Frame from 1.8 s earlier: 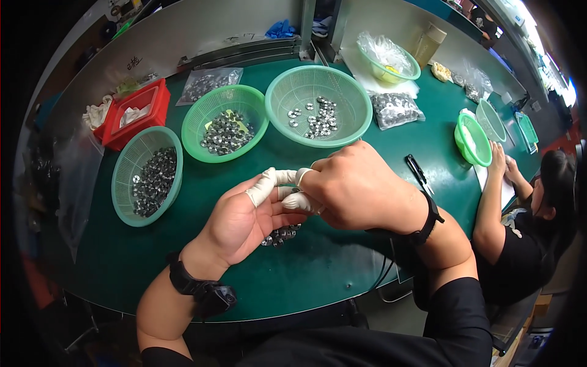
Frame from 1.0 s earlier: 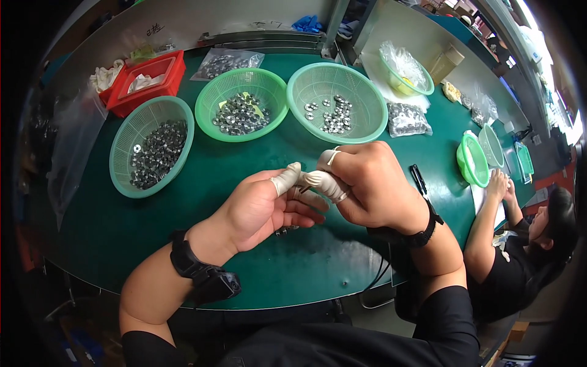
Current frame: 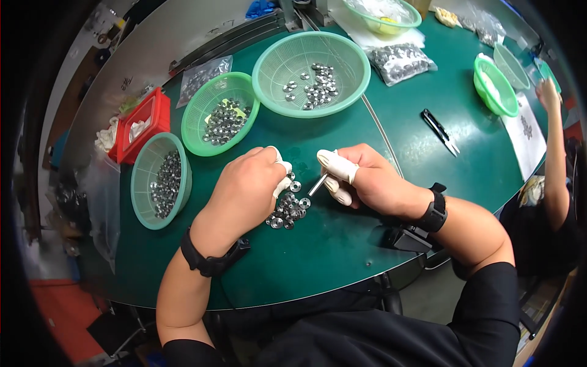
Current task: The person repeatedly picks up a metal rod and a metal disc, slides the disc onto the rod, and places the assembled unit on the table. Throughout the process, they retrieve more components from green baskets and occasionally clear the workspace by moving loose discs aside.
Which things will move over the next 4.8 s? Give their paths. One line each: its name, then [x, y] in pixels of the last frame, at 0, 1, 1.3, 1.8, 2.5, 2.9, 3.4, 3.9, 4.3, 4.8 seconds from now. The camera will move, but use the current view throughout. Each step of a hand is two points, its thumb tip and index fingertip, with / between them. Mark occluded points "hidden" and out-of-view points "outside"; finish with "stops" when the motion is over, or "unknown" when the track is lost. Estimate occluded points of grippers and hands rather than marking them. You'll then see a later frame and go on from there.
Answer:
short metal rod: [317, 185] [316, 165] [313, 158] [304, 161] [304, 163] [304, 168] [288, 182] [298, 185] [316, 176] [331, 176]
small metal disc: hidden hidden hidden [289, 162] [292, 162] [297, 162] [269, 178] [289, 181] [304, 177] [319, 180]
left hand: [277, 179]/[285, 174] [277, 132]/[279, 115] [287, 189]/[292, 178] [282, 163]/[284, 154] [292, 173]/[287, 159] [291, 172]/[289, 159] [271, 184]/[268, 164] [293, 190]/[294, 173] [302, 187]/[299, 172] [313, 191]/[307, 179]
right hand: [322, 154]/[333, 188] [325, 141]/[330, 175] [325, 142]/[322, 169] [321, 161]/[315, 168] [316, 166]/[315, 175] [316, 182]/[315, 188] [301, 190]/[305, 194] [311, 194]/[311, 200] [323, 166]/[330, 192] [342, 154]/[344, 193]

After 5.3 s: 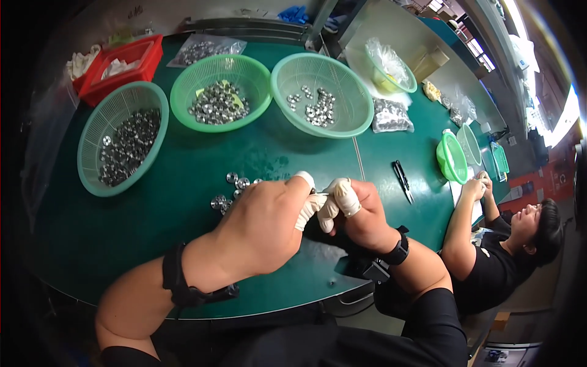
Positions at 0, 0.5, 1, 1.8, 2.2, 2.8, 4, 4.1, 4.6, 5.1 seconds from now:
short metal rod: [323, 193] [328, 197] [327, 196] [329, 196] [327, 200] [337, 194] [305, 203] stops
left hand: [299, 208]/[300, 199] [298, 204]/[293, 202] [291, 208]/[296, 202] [300, 200]/[292, 202] [302, 212]/[295, 208] [321, 197]/[317, 185] [260, 192]/[264, 182] [257, 195]/[261, 187] [260, 204]/[265, 194] [258, 202]/[268, 190]
right hand: [339, 184]/[330, 213] [337, 177]/[342, 218] [340, 183]/[338, 216] [338, 175]/[349, 217] [339, 184]/[343, 220] [341, 185]/[352, 215] [315, 190]/[338, 218] [314, 190]/[337, 218] stops

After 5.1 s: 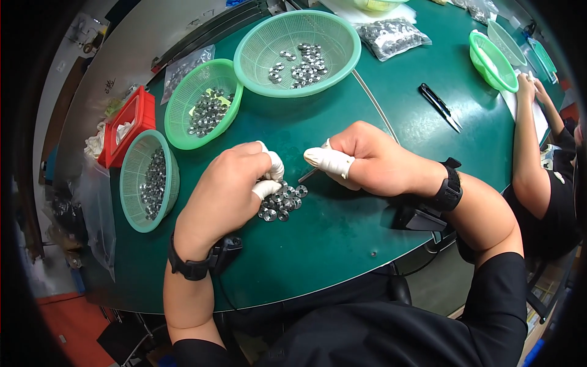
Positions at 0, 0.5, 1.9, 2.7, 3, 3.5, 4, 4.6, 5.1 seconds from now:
short metal rod: [308, 175] [299, 150] [303, 166] [321, 169] [329, 173] [316, 181] [310, 183] [308, 147] [310, 160]
small metal disc: hidden [285, 153] [291, 167] [313, 171] [293, 159] hidden hidden hidden hidden
small metal disc: hidden hidden hidden hidden hidden hidden hidden [284, 161] [295, 165]
left hand: [273, 186]/[277, 171] [274, 157]/[281, 150] [297, 179]/[297, 167] [288, 150]/[316, 146] [273, 136]/[303, 132] [271, 154]/[270, 136] [271, 183]/[266, 172] [281, 152]/[285, 154] [288, 150]/[296, 157]
right hand: [311, 159]/[351, 181] [313, 146]/[321, 173] [316, 163]/[334, 188] [335, 169]/[369, 168] [334, 163]/[376, 175] [319, 165]/[367, 180] [313, 166]/[357, 184] [315, 132]/[347, 167] [317, 142]/[347, 180]

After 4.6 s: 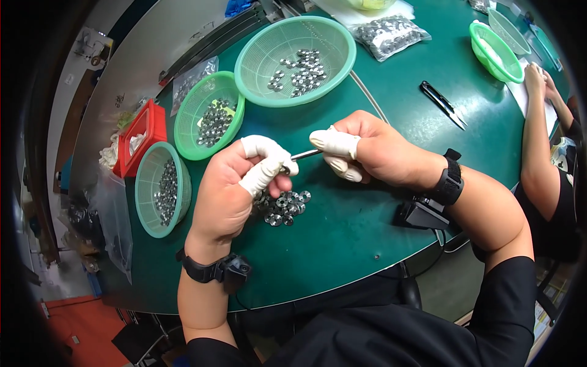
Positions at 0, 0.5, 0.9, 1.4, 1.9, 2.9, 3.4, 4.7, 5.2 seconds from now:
short metal rod: [306, 154] [308, 166] [314, 169] [317, 153] [324, 157] [320, 152] [322, 158] hidden [328, 160]
small metal disc: [284, 168] [294, 172] [297, 174] [297, 159] [319, 160] [302, 157] [308, 163] hidden [302, 166]
left hand: [281, 160]/[286, 162] [287, 158]/[295, 164] [289, 163]/[298, 163] [305, 166]/[301, 141] [301, 165]/[309, 145] [298, 170]/[296, 137] [299, 180]/[300, 158] [319, 171]/[330, 165] [313, 175]/[319, 160]
right hand: [312, 139]/[345, 172] [313, 149]/[346, 184] [320, 155]/[351, 186] [324, 136]/[355, 172] [324, 146]/[347, 175] [327, 132]/[353, 173] [329, 145]/[351, 180] [331, 165]/[366, 174] [328, 148]/[364, 175]

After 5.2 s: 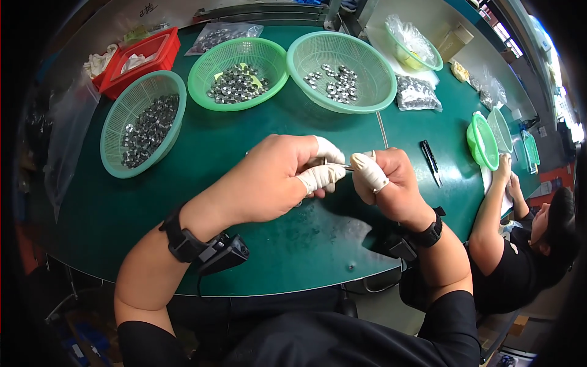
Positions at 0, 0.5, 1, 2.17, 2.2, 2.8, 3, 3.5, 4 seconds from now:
short metal rod: [348, 168] [330, 194] hidden hidden hidden [327, 164] [332, 162] [327, 160] [323, 142]
left hand: [334, 175]/[338, 164] [240, 86]/[240, 67] [260, 82]/[266, 53] [287, 103]/[287, 84] [287, 104]/[287, 87] [294, 186]/[296, 172] [283, 175]/[293, 166] [296, 185]/[299, 181] [310, 144]/[311, 139]
right hand: [355, 158]/[371, 192] [341, 190]/[371, 199] [339, 192]/[364, 202] [313, 182]/[339, 191] [313, 181]/[340, 191] [330, 142]/[343, 178] [338, 138]/[347, 175] [337, 136]/[342, 174] [334, 139]/[325, 158]

